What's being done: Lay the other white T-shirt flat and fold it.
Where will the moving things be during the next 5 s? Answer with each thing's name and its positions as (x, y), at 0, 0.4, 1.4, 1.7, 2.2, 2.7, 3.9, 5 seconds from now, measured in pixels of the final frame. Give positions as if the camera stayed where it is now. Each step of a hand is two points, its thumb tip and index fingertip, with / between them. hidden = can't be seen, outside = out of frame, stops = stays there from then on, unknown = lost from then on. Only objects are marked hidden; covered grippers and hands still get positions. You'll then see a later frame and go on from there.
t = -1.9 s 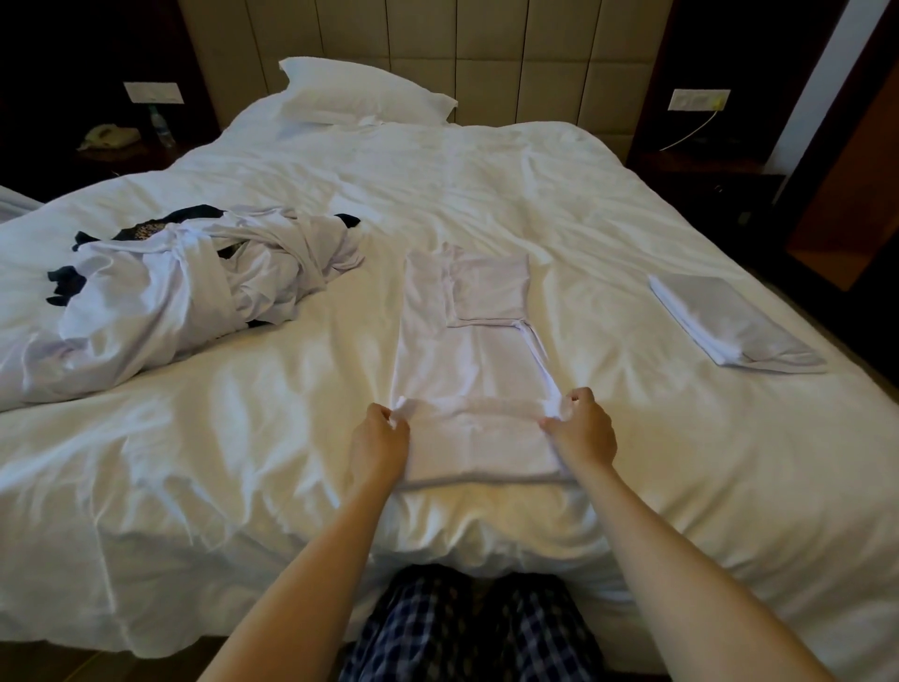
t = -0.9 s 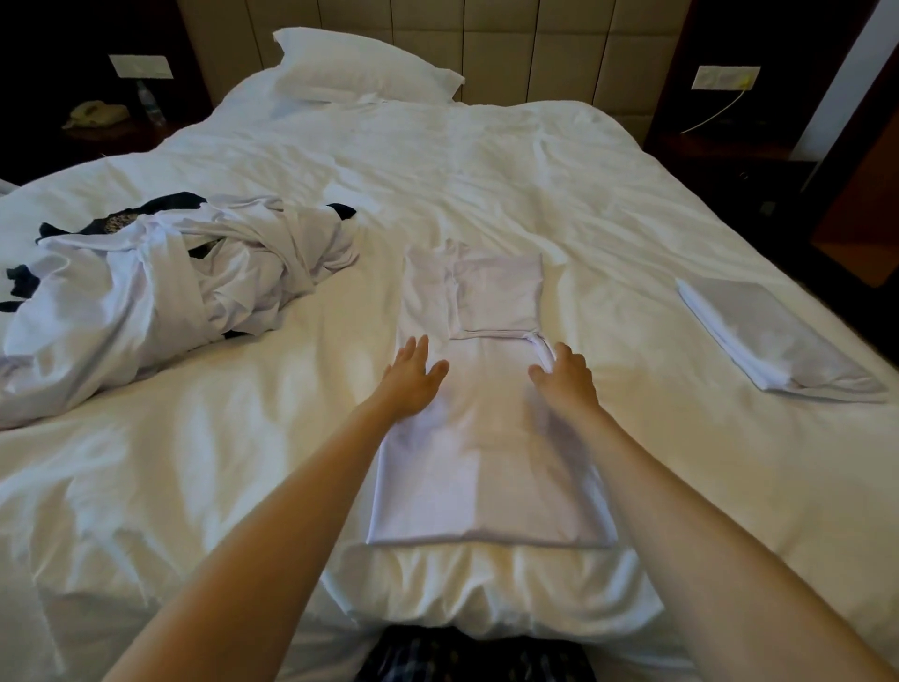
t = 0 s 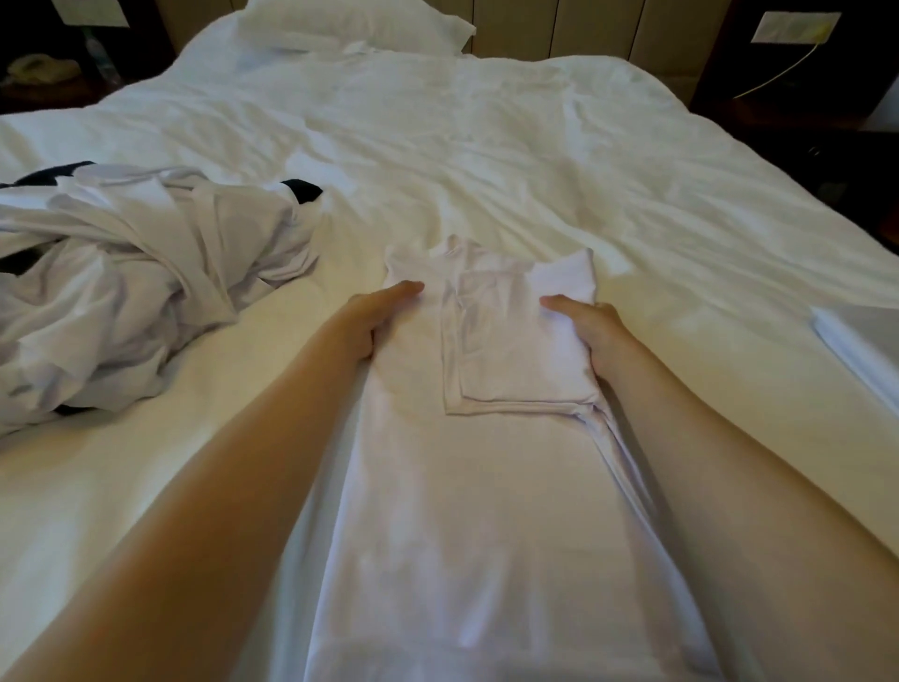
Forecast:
white T-shirt: (492, 464) (496, 455) (515, 653) (512, 647) (507, 620) (508, 615) (519, 607) outside
left hand: (427, 286)/(418, 308) (430, 275)/(421, 271) (403, 625)/(429, 549) (433, 600)/(459, 478) (400, 497)/(435, 442) (401, 384)/(355, 357) (401, 451)/(380, 421) outside/(304, 665)
right hand: (537, 306)/(544, 311) (557, 280)/(568, 278) (601, 528)/(560, 512) (614, 555)/(595, 547) (596, 530)/(572, 462) (589, 400)/(614, 418) (625, 478)/(633, 441) outside

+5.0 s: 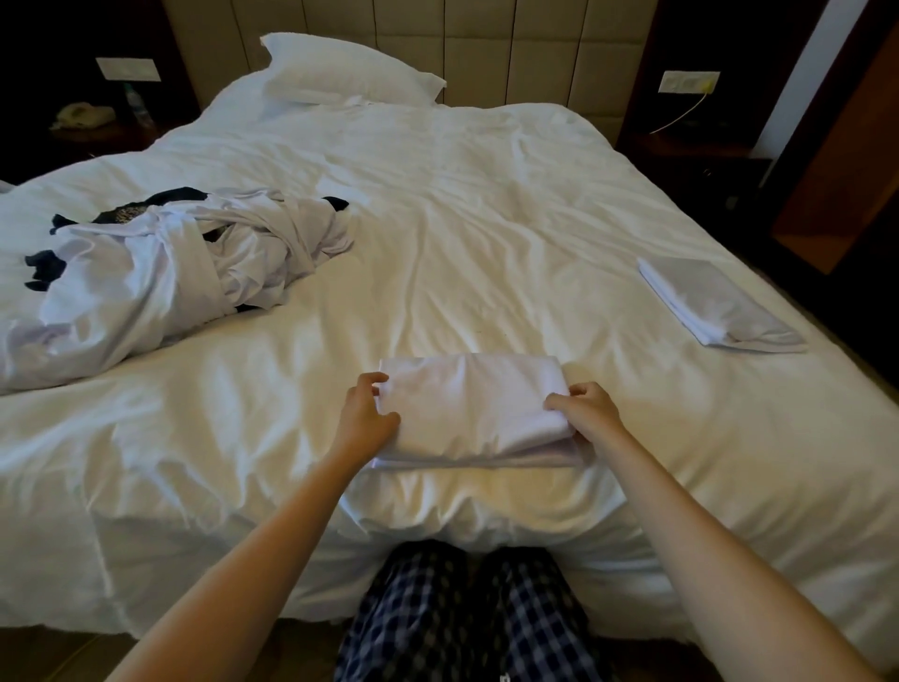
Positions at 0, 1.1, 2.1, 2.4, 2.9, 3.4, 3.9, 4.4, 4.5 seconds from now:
white T-shirt: (475, 409) (472, 415) (471, 414) (470, 414) (562, 355) (696, 306) (744, 273) (728, 288) (728, 288)
left hand: (393, 411)/(385, 376) (457, 396)/(446, 362) (412, 432)/(396, 440) (381, 409)/(418, 406) (452, 321)/(480, 320) (594, 243)/(616, 253) (673, 210)/(678, 221) (698, 296)/(653, 274) (700, 295)/(653, 268)
right hand: (544, 400)/(559, 399) (476, 396)/(484, 364) (528, 404)/(532, 409) (541, 390)/(556, 400) (606, 350)/(605, 345) (729, 331)/(739, 317) (767, 294)/(769, 284) (754, 321)/(765, 331) (757, 322)/(793, 339)

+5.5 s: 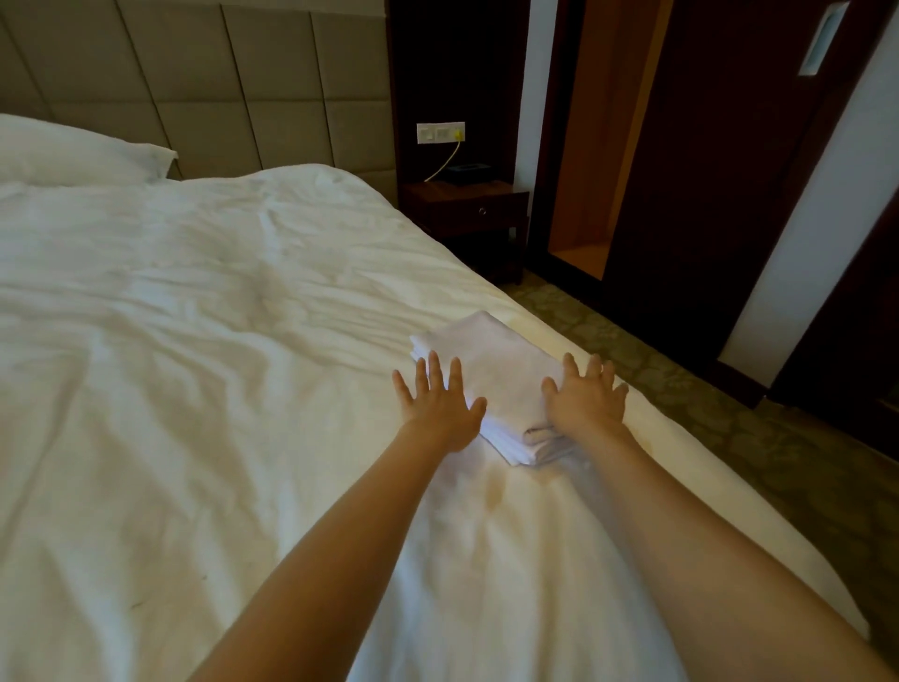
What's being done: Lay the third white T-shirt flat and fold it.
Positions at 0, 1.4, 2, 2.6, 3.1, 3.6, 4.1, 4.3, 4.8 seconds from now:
left hand: (480, 393)/(451, 352) outside outside outside outside outside outside outside outside
right hand: (551, 375)/(571, 348) outside outside outside outside outside (111, 511)/(155, 497) (64, 632)/(61, 674) outside/(76, 616)

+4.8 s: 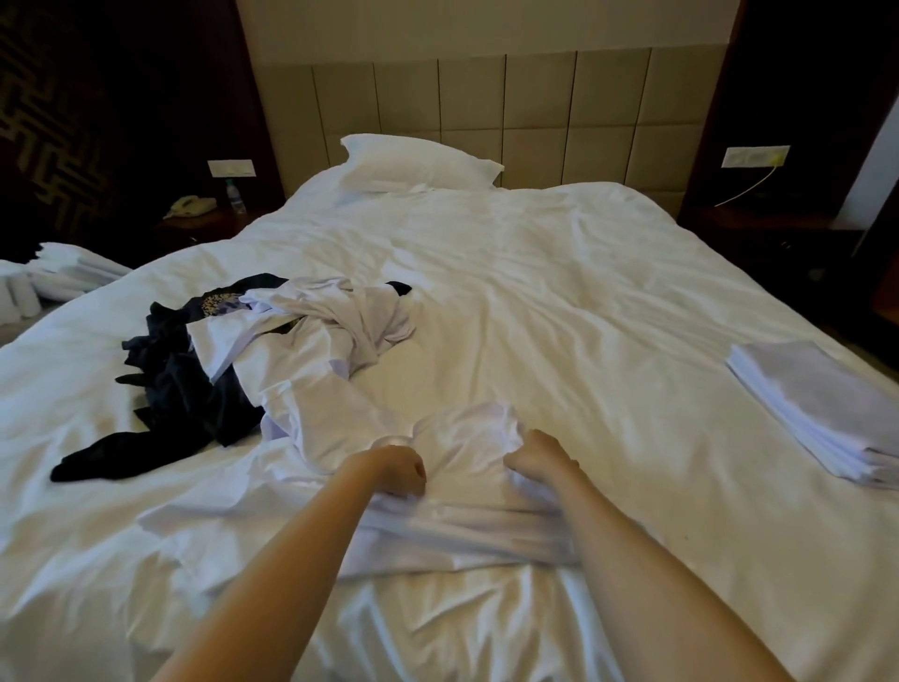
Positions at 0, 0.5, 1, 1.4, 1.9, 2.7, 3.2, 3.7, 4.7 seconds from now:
white T-shirt with purple and black lettering: (386, 499) (407, 487) (428, 506) (436, 519) (455, 524) (490, 522) (561, 526) (560, 518) (673, 259)
left hand: (420, 487)/(418, 481) (378, 441)/(371, 406) (383, 448)/(378, 425) (427, 450)/(419, 479) (426, 444)/(446, 427) (478, 376)/(495, 376) (505, 431)/(529, 391) (511, 427)/(497, 399) outside
right hand: (506, 457)/(524, 429) (525, 395)/(532, 391) (509, 475)/(537, 497) (502, 505)/(508, 497) (518, 437)/(472, 426) (570, 323)/(573, 331) (667, 247)/(716, 256) (716, 258)/(771, 264) outside

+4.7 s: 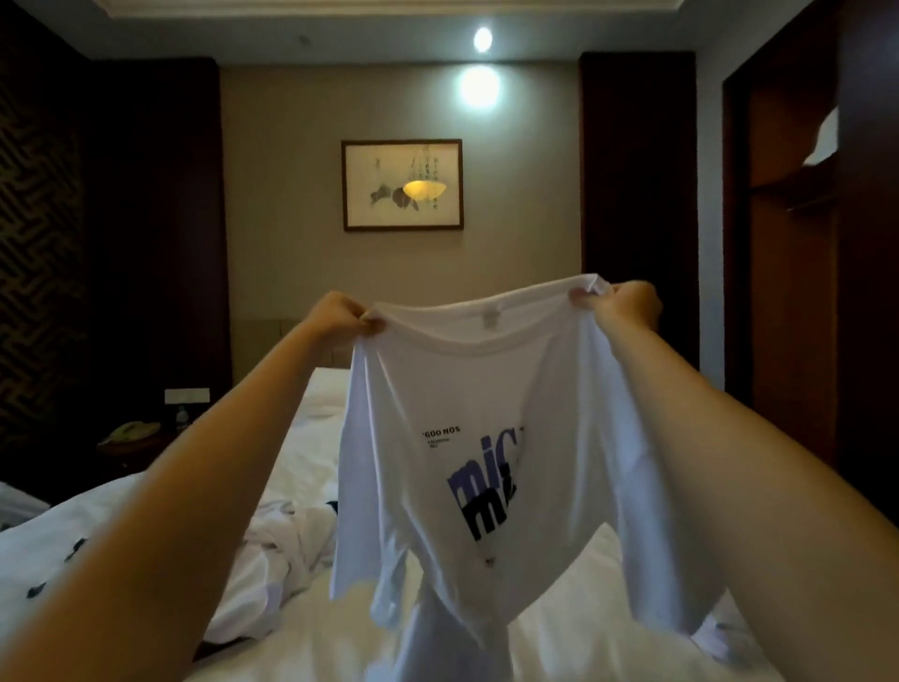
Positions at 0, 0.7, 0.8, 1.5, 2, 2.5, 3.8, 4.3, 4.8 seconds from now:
white T-shirt with purple and black lettering: (485, 485) (466, 527) (466, 537) (472, 565) (477, 593) (484, 606) (485, 617) (481, 622) (471, 629)
left hand: (382, 328)/(377, 333) (380, 347)/(375, 366) (378, 355)/(375, 371) (380, 389)/(371, 400) (472, 409)/(469, 420) (488, 418)/(472, 403) (482, 407)/(485, 419) (458, 408)/(459, 420) (428, 413)/(436, 426)
right hand: (571, 288)/(593, 299) (545, 342)/(561, 379) (555, 360)/(560, 384) (558, 388)/(563, 405) (475, 396)/(469, 410) (491, 403)/(485, 411) (480, 452)/(492, 455) (500, 511)/(507, 523) (492, 526)/(489, 517)

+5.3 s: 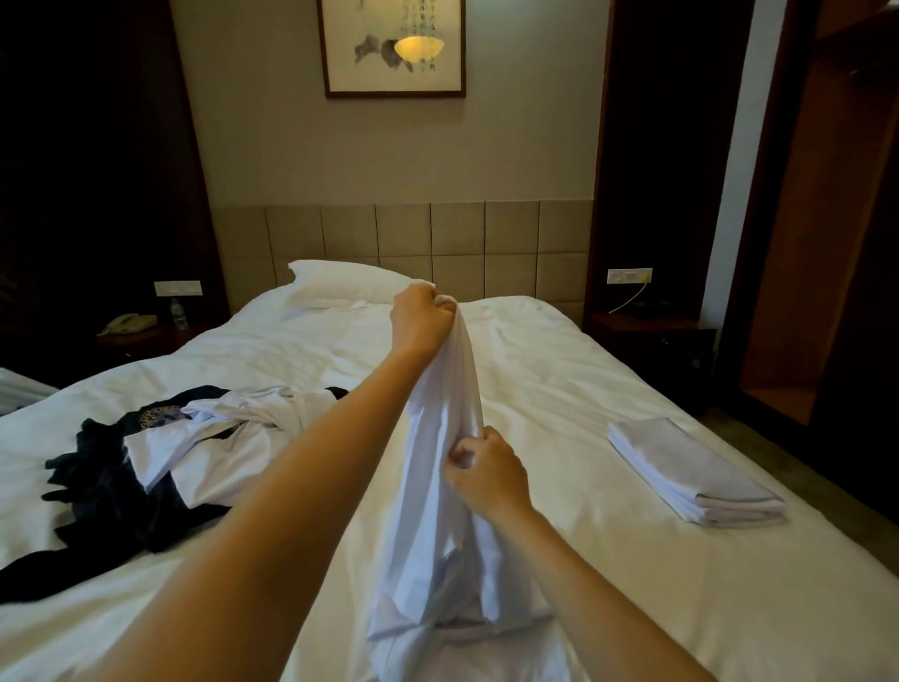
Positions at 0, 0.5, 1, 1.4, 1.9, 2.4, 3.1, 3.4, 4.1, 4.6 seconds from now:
white T-shirt with purple and black lettering: (449, 520) (439, 504) (470, 408) (473, 498) (463, 542) (461, 512) (499, 545) (501, 540) (470, 495) (469, 491)
left hand: (436, 302)/(442, 316) (443, 299)/(447, 318) (398, 201)/(406, 204) (432, 301)/(440, 308) (396, 362)/(408, 361) (389, 345)/(412, 332) (511, 428)/(505, 411) (510, 395)/(509, 391) (451, 328)/(455, 332) (450, 332)/(450, 333)
right hand: (443, 456)/(446, 459) (439, 413)/(460, 414) (541, 287)/(545, 296) (526, 442)/(505, 424) (473, 476)/(475, 493) (497, 421)/(507, 447) (508, 428)/(511, 424) (510, 419)/(523, 414) (536, 436)/(536, 450) (553, 413)/(552, 434)

